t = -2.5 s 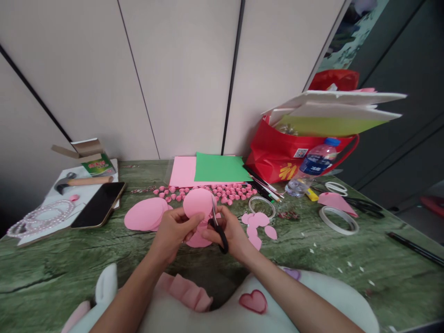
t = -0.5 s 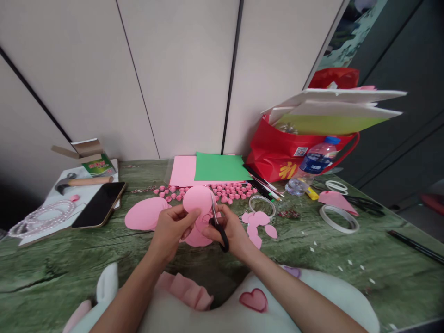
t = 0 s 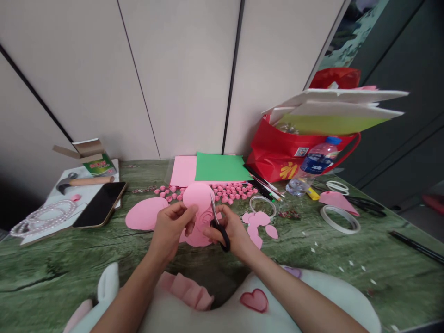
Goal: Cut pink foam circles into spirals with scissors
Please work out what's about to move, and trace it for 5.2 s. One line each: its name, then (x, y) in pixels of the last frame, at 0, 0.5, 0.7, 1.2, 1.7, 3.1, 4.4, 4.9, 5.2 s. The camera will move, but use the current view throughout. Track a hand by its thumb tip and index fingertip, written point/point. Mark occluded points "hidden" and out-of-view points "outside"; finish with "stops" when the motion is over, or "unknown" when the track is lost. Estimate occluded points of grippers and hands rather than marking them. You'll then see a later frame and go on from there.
left hand: (198, 209)/(194, 218) (201, 208)/(199, 215) (204, 212)/(199, 223) (206, 214)/(201, 222) (204, 212)/(200, 220) (206, 214)/(200, 223) (198, 207)/(196, 215) (205, 215)/(200, 223) (206, 216)/(202, 224)
right hand: (202, 233)/(215, 217) (199, 237)/(212, 220) (200, 240)/(213, 219) (200, 240)/(212, 218) (201, 238)/(211, 221) (200, 240)/(212, 219) (200, 238)/(211, 220) (199, 244)/(210, 220) (199, 243)/(210, 220)

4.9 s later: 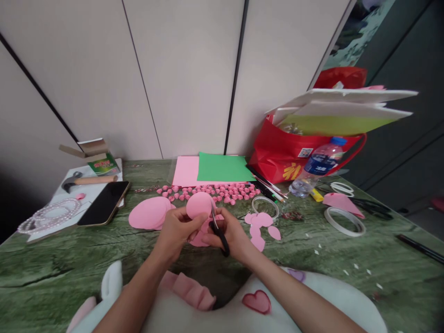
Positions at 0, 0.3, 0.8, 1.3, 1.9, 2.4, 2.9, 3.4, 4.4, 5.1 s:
left hand: (208, 215)/(203, 223) (209, 216)/(204, 223) (207, 214)/(202, 220) (205, 211)/(201, 218) (203, 211)/(199, 222) (208, 214)/(204, 221) (205, 211)/(200, 221) (201, 207)/(199, 214) (205, 213)/(202, 220) (200, 210)/(196, 217)

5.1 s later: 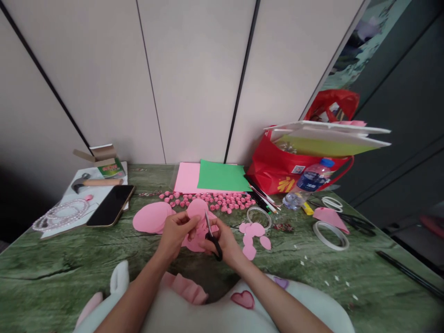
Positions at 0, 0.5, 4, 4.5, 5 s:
black-handled scissors: (212, 237) (213, 233) (218, 227) stops
pink foam circle: (198, 211) (200, 212) (208, 209) stops
right hand: (198, 246)/(208, 230) (200, 242)/(210, 226) (206, 231)/(214, 223) stops

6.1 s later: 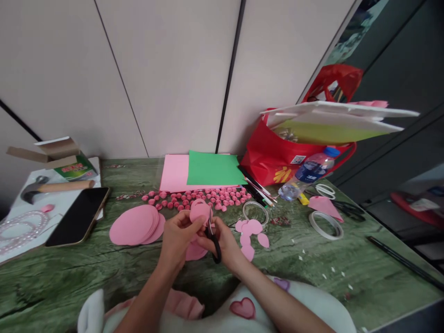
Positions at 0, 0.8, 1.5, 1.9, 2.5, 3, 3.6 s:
left hand: (205, 218)/(203, 219) (203, 219)/(202, 221) (204, 218)/(205, 222) (204, 220)/(203, 226) (203, 219)/(201, 226) (205, 222)/(200, 231) (204, 220)/(200, 226)
right hand: (198, 244)/(208, 229) (198, 248)/(208, 232) stops

